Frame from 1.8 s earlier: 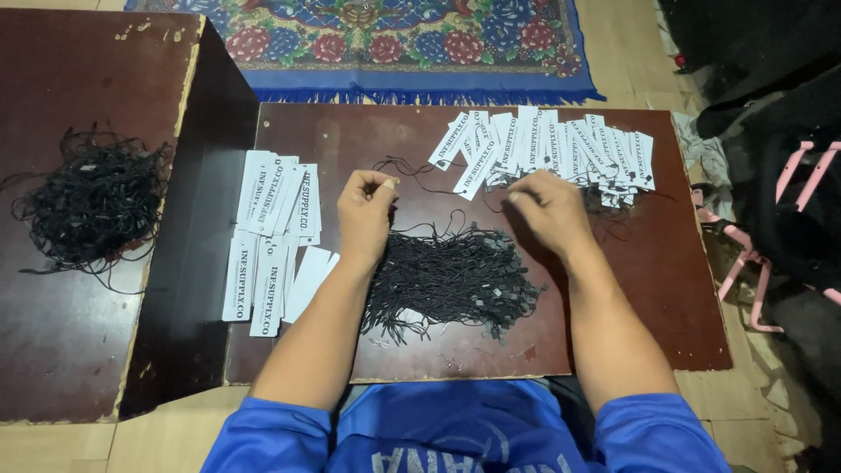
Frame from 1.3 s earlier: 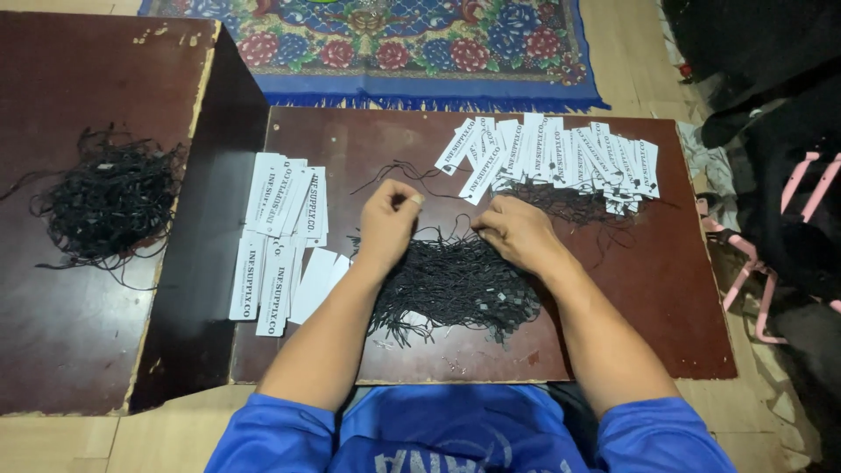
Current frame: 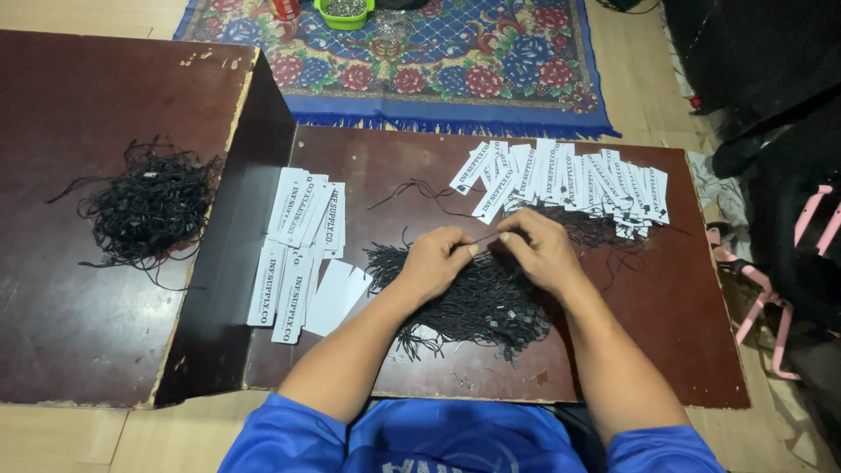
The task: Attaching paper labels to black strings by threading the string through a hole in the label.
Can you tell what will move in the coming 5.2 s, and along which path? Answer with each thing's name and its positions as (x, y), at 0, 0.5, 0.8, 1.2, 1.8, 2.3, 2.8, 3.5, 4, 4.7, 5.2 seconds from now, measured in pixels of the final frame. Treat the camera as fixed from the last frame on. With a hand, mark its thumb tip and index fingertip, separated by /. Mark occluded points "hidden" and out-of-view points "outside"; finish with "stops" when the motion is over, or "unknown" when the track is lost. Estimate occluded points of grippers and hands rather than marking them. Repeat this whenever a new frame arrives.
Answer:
thin black string: (485, 238) (477, 252) (482, 247) (489, 237) (482, 249) (483, 256) (486, 235) (484, 243) (477, 252) stops
left hand: (475, 249)/(474, 246) (478, 251)/(470, 254) (478, 250)/(473, 249) (469, 241)/(466, 244) (477, 247)/(471, 249) (481, 251)/(480, 252) (469, 234)/(470, 236) (470, 238)/(455, 251) (476, 247)/(464, 263) (420, 215)/(408, 212) (323, 209)/(294, 191)
right hand: (504, 234)/(499, 231) (477, 262)/(473, 249) (488, 246)/(488, 253) (511, 239)/(515, 244) (488, 249)/(480, 244) (480, 269)/(467, 239) (504, 236)/(502, 239) (490, 246)/(489, 230) (476, 253)/(477, 255) (482, 244)/(483, 248) (480, 246)/(482, 248)

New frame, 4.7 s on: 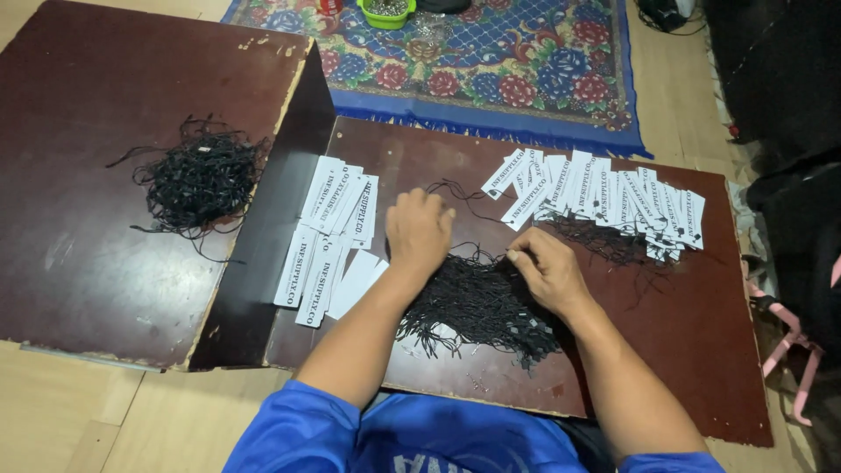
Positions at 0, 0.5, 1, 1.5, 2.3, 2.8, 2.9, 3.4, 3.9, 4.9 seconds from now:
white printed paper label: (336, 197) (338, 188) (340, 179) (329, 169) (471, 231) (491, 266) (494, 262) (492, 229) (476, 228) (501, 267)
thin black string: (503, 256) (501, 257) (502, 254) (501, 255) (507, 253) (509, 253) (512, 249) (515, 250) (508, 251) (518, 245)
left hand: (451, 215)/(439, 211) (357, 200)/(330, 180) (349, 197)/(330, 187) (344, 176)/(339, 176) (471, 219)/(480, 206) (496, 270)/(496, 264) (494, 259)/(498, 246) (485, 225)/(486, 200) (472, 212)/(472, 193) (510, 253)/(520, 234)

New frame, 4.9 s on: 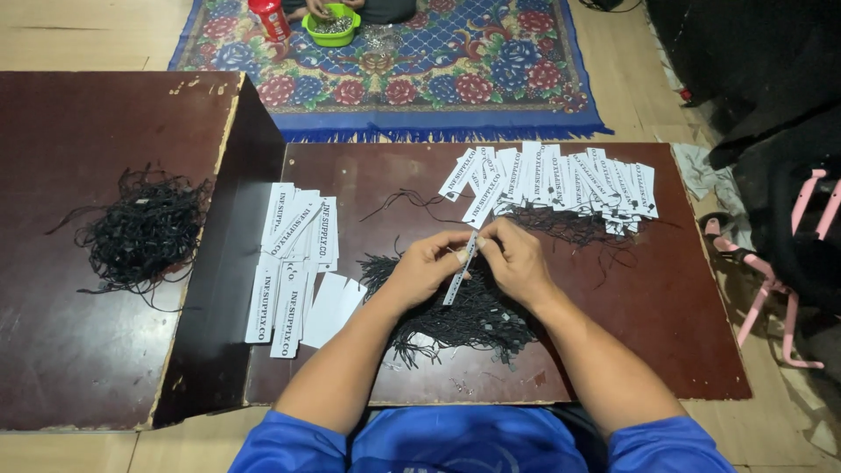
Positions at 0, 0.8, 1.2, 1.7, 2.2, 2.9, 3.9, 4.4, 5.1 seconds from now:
white printed paper label: (461, 268) (442, 288) (447, 267) (471, 216) (478, 210) (575, 166) (529, 168) stops
thin black string: (477, 243) (455, 252) (457, 256) (440, 227) (443, 230) (566, 216) hidden hidden hidden
left hand: (469, 253)/(477, 233) (454, 242)/(456, 255) (447, 240)/(452, 248) (388, 209)/(391, 214) (391, 207)/(390, 212) (419, 223)/(420, 211) (431, 234)/(436, 225) (444, 260)/(442, 254) (444, 263)/(442, 254)
right hand: (480, 239)/(480, 241) (460, 258)/(453, 247) (471, 258)/(476, 257) (486, 240)/(493, 242) (492, 227)/(496, 231) (576, 194)/(589, 185) (494, 246)/(491, 242) (463, 262)/(465, 258) (471, 257)/(475, 256)

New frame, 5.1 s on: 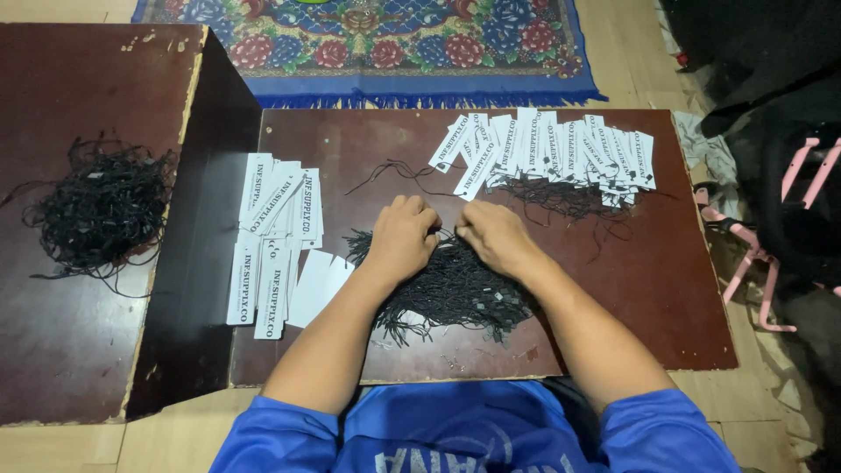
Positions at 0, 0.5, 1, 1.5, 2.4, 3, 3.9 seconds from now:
left hand: (434, 238)/(433, 229) (447, 243)/(444, 231) (438, 238)/(434, 241) (441, 240)/(435, 243) (440, 241)/(436, 242) (437, 238)/(435, 237) (455, 235)/(452, 236)
right hand: (462, 232)/(467, 231) (468, 223)/(458, 223) (474, 230)/(470, 226) (472, 233)/(473, 233) (475, 234)/(474, 229) (491, 211)/(486, 198) (483, 222)/(473, 215)

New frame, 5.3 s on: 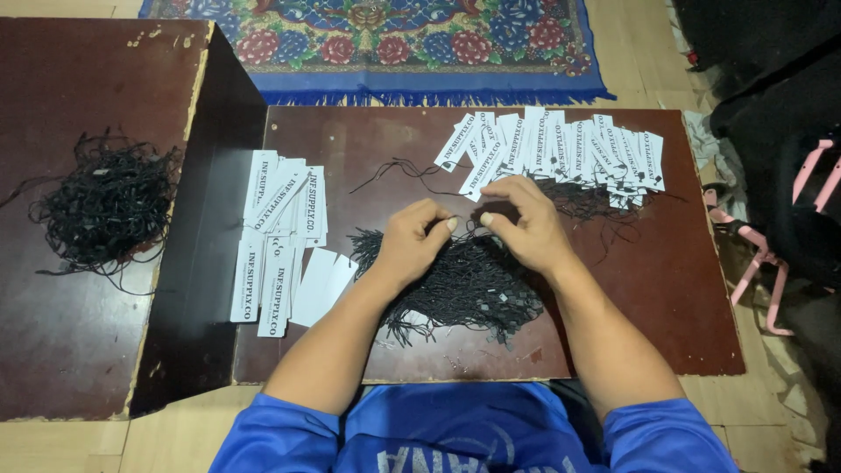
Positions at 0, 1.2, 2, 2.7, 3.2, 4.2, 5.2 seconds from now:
white printed paper label: (279, 198) (279, 198) (279, 198) (279, 198) (291, 178) (288, 177) (430, 207)
thin black string: (468, 219) (483, 206) (456, 229) (454, 230) (453, 229) (451, 227) (467, 208)
left hand: (454, 221)/(451, 223) (450, 224)/(445, 226) (452, 232)/(455, 217) (455, 226)/(457, 207) (301, 195)/(280, 189) (298, 197)/(271, 187) (428, 197)/(430, 175)
right hand: (486, 215)/(484, 195) (522, 185)/(514, 194) (460, 234)/(458, 221) (460, 233)/(462, 236) (466, 223)/(466, 225) (465, 226)/(464, 228) (477, 211)/(474, 215)

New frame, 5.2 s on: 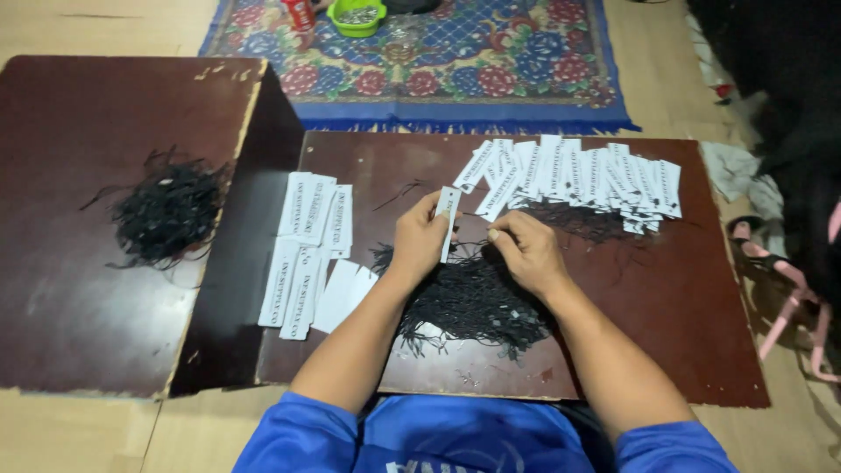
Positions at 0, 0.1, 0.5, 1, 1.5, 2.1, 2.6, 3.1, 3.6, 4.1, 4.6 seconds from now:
white printed paper label: (447, 223) (456, 229) (475, 255) (474, 257) (474, 262) (462, 272) (468, 278) (474, 277) stops
thin black string: (482, 226) (487, 229) (492, 231) (488, 235) (488, 238) (479, 242) stops
left hand: (445, 215)/(449, 196) (455, 223)/(460, 200) (482, 252)/(487, 227) (480, 245)/(487, 224) (485, 249)/(488, 229) (475, 238)/(473, 242) (472, 240)/(475, 245) stops
right hand: (492, 230)/(488, 233) (494, 227)/(491, 229) (492, 228)/(491, 230) (486, 235)/(490, 235) (488, 236)/(494, 238) (483, 245)/(488, 247) stops

